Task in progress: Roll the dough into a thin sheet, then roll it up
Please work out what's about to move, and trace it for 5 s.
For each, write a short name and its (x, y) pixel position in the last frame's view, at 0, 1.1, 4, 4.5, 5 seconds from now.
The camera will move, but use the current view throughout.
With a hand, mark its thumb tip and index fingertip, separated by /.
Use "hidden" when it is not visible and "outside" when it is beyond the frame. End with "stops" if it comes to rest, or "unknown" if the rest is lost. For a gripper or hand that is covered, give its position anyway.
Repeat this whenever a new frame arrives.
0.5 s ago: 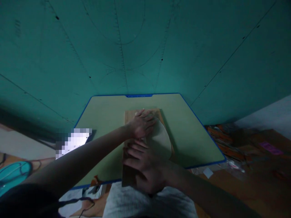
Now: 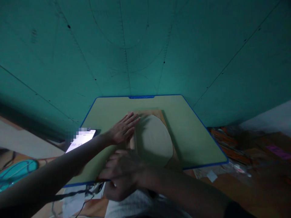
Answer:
wooden rolling pin: (132, 144) (127, 142) (174, 137) (182, 136) (150, 134)
left hand: (133, 128)/(139, 119) (123, 131)/(128, 121) unknown
right hand: (104, 191)/(106, 183) (88, 187)/(95, 182) (186, 156)/(181, 143) (194, 154)/(188, 143) (173, 159)/(163, 142)

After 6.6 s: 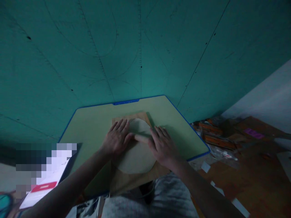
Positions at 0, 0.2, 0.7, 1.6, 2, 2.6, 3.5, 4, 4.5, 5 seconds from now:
wooden rolling pin: (139, 138) (135, 148) (139, 127) (145, 122) (144, 123) (140, 125) (143, 126) (145, 127) stops
left hand: (131, 135)/(130, 123) (123, 150)/(124, 134) (136, 111)/(136, 110) (144, 101)/(143, 101) (143, 104)/(141, 104) (140, 105)/(139, 107) (140, 103)/(139, 106) (140, 103)/(139, 106) (139, 104)/(138, 107) (137, 106)/(137, 108)
right hand: (148, 141)/(149, 130) (144, 154)/(146, 138) (143, 118)/(146, 114) (151, 106)/(151, 106) (149, 109)/(149, 109) (147, 112)/(145, 111) (139, 120)/(139, 123) (142, 118)/(144, 122) (142, 121)/(145, 124) (141, 117)/(142, 117)

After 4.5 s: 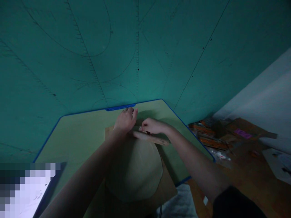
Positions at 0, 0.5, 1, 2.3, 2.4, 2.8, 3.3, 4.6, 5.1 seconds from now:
wooden rolling pin: (144, 136) (143, 137) hidden (137, 142) (135, 146) (128, 160) (127, 171) (109, 119) (111, 121)
round sheet of dough: (134, 165) (134, 166) (134, 166) (134, 163) (132, 163) (133, 159) (130, 166) (136, 163) (137, 163)
right hand: (140, 130)/(144, 133) (139, 124)/(139, 125) (137, 126)/(134, 128) (141, 144)/(144, 130) (140, 151)/(142, 135) (135, 192)/(133, 163) (140, 202)/(126, 180) (134, 128)/(134, 131) (134, 124)/(133, 126)

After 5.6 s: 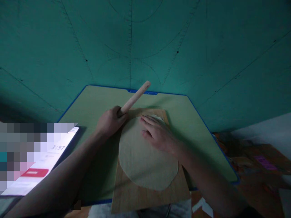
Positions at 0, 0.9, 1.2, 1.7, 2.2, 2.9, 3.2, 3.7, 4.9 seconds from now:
right hand: (141, 131)/(137, 121) (129, 174)/(130, 139) (122, 215)/(118, 164) outside/(108, 176) (141, 137)/(141, 120) (136, 148)/(137, 127) (133, 157)/(136, 133) (132, 170)/(135, 141) (158, 120)/(151, 115)

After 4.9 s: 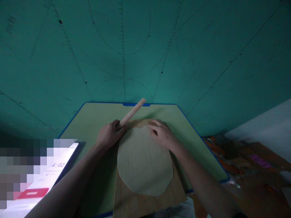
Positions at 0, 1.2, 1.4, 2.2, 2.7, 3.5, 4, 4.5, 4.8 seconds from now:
right hand: (152, 129)/(146, 125) (152, 131)/(147, 124) (151, 131)/(147, 126) (146, 135)/(143, 127) (148, 132)/(146, 121) (147, 134)/(148, 120) (146, 136)/(146, 121) (146, 136)/(147, 121) (148, 136)/(150, 120)

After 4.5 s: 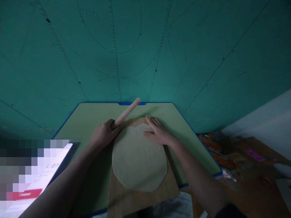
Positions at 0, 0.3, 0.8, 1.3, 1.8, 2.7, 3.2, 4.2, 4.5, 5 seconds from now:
right hand: (142, 134)/(143, 119) (143, 134)/(145, 118) (148, 125)/(151, 114) (148, 123)/(152, 114) (149, 125)/(151, 116) (149, 124)/(152, 115) (151, 121)/(154, 113) (148, 124)/(153, 115) (148, 124)/(153, 115) (149, 124)/(155, 115)

